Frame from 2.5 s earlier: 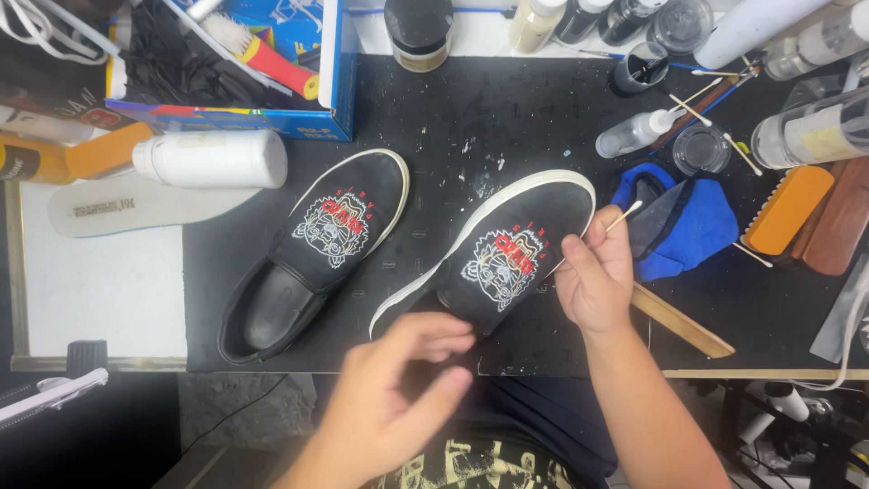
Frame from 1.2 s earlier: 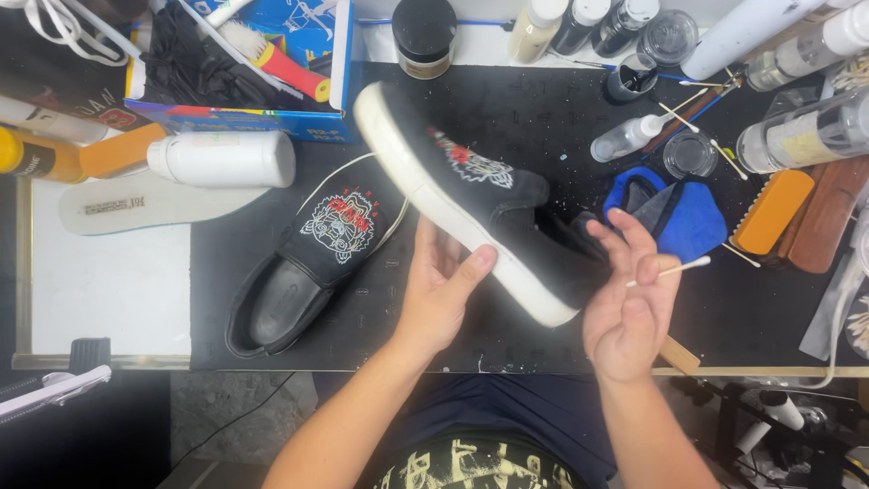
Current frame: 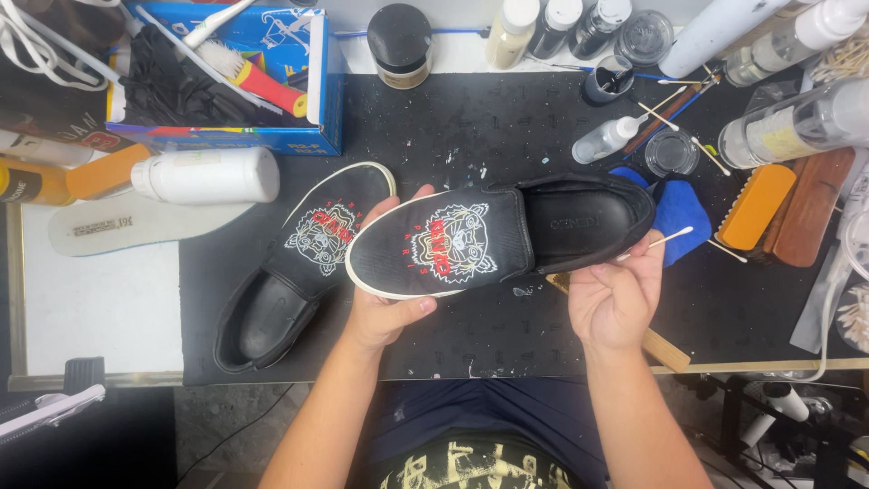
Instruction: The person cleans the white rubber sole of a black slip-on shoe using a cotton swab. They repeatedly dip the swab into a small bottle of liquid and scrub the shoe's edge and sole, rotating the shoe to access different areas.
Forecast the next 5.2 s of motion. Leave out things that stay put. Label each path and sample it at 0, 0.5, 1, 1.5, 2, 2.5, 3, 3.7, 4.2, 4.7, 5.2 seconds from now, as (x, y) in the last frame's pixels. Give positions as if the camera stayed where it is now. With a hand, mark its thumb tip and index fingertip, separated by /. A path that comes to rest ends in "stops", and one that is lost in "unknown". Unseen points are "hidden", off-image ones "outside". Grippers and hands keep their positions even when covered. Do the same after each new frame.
black slip-on shoe with tiger embroidery: (502, 238) (506, 233) (520, 232) (521, 231) (517, 241) (509, 282) (524, 274) (541, 261) (473, 268) (434, 321) (442, 331)
cotton swab: (656, 243) (672, 249) (700, 242) (693, 243) (693, 242) (681, 223) (698, 233) (708, 224) (627, 271) (598, 276) (609, 252)
left hand: (434, 303)/(397, 196) (412, 294)/(411, 206) (419, 281)/(421, 215) (427, 281)/(424, 215) (436, 311)/(418, 205) (419, 322)/(423, 254) (424, 310)/(420, 250) (456, 332)/(422, 231) (338, 262)/(308, 165) (382, 227)/(465, 158) (411, 235)/(501, 198)
right hand: (598, 269)/(631, 252) (614, 264)/(642, 254) (637, 259)/(661, 229) (641, 243)/(659, 228) (667, 241)/(662, 239) (686, 231)/(661, 250) (676, 244)/(669, 242) (674, 251)/(681, 248) (603, 324)/(599, 282) (608, 282)/(601, 306) (606, 262)/(587, 256)

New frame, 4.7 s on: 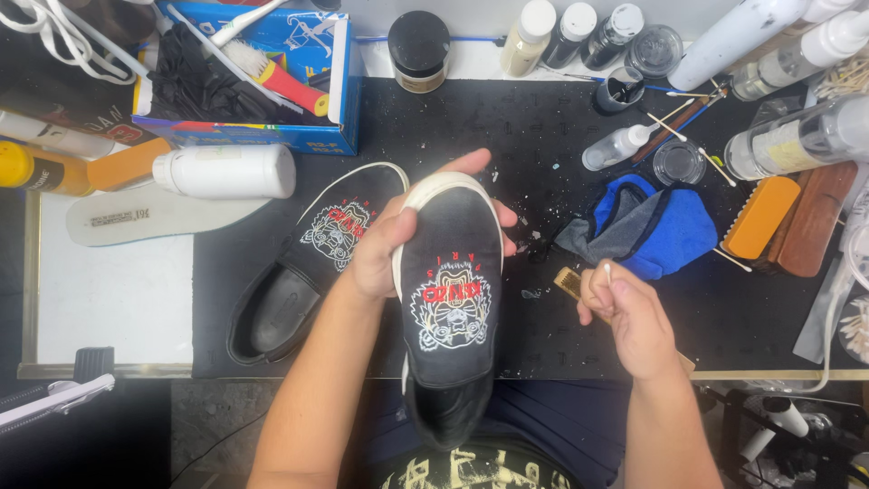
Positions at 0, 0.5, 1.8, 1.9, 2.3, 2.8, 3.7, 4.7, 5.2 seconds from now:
black slip-on shoe with tiger embroidery: (451, 310) (457, 321) (462, 294) (461, 294) (467, 302) (471, 305) (474, 311) stops
cotton swab: (607, 276) (619, 253) (649, 82) (641, 81) (635, 85) (666, 85) (676, 128) hidden hidden
left hand: (406, 214)/(484, 154) (431, 226)/(517, 194) (472, 199)/(480, 159) (468, 200)/(480, 160) (464, 206)/(517, 184) (473, 215)/(520, 190) (478, 221)/(521, 195) (447, 202)/(520, 191) (448, 213)/(521, 192)
right hand: (618, 282)/(609, 306) (616, 263)/(597, 256) (655, 82)/(676, 67) (645, 80)/(663, 68) (640, 84)/(651, 70) (682, 99)/(676, 88) (688, 138)/(696, 135) outside unknown

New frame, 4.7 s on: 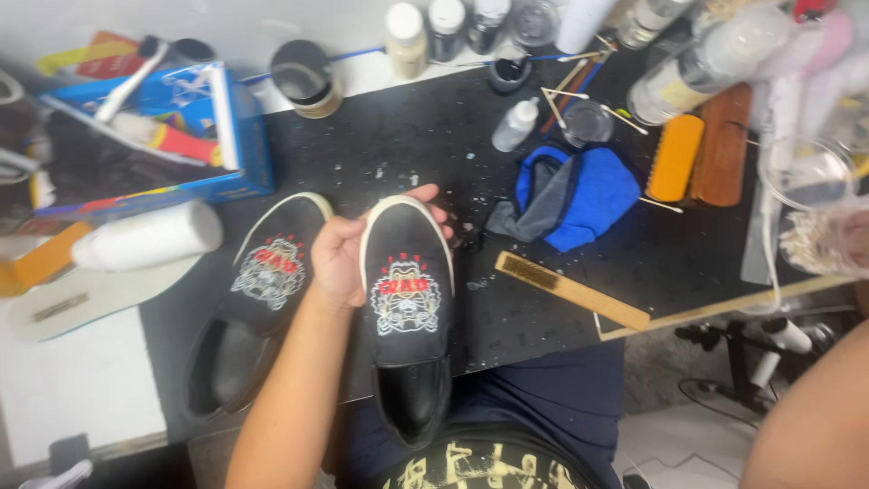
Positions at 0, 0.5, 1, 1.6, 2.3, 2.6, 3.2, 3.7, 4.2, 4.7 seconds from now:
cotton swab: hidden hidden hidden hidden (528, 59) (531, 54) (491, 128) (446, 210) (443, 217) (443, 221)
left hand: (356, 220)/(431, 191) (359, 231)/(431, 193) (358, 222)/(428, 189) (369, 219)/(441, 193) (378, 226)/(444, 195) (384, 228)/(444, 194) (381, 230)/(439, 186) (372, 253)/(446, 200) (373, 259)/(444, 206) (373, 261)/(445, 209)

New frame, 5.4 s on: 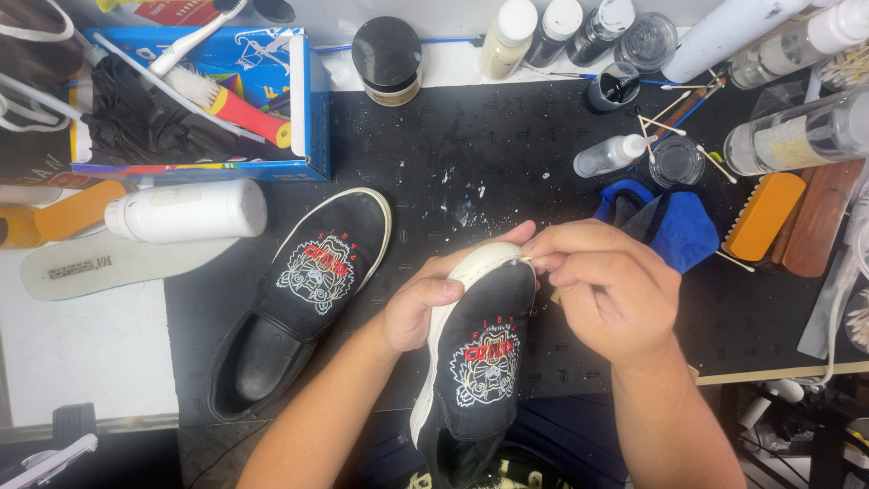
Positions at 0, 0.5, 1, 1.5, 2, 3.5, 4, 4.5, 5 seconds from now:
left hand: (453, 291)/(524, 230) (458, 287)/(525, 230) (464, 281)/(520, 233) (468, 280)/(520, 227) (471, 279)/(523, 224) (446, 279)/(520, 229) (424, 265)/(507, 215) (431, 267)/(510, 223) (424, 260)/(511, 218)
right hand: (553, 253)/(563, 267) (560, 250)/(568, 267) (538, 264)/(548, 272) (538, 268)/(550, 273) (537, 269)/(545, 264) (545, 251)/(571, 269) (538, 263)/(570, 280) (526, 261)/(560, 277) (539, 265)/(568, 284)

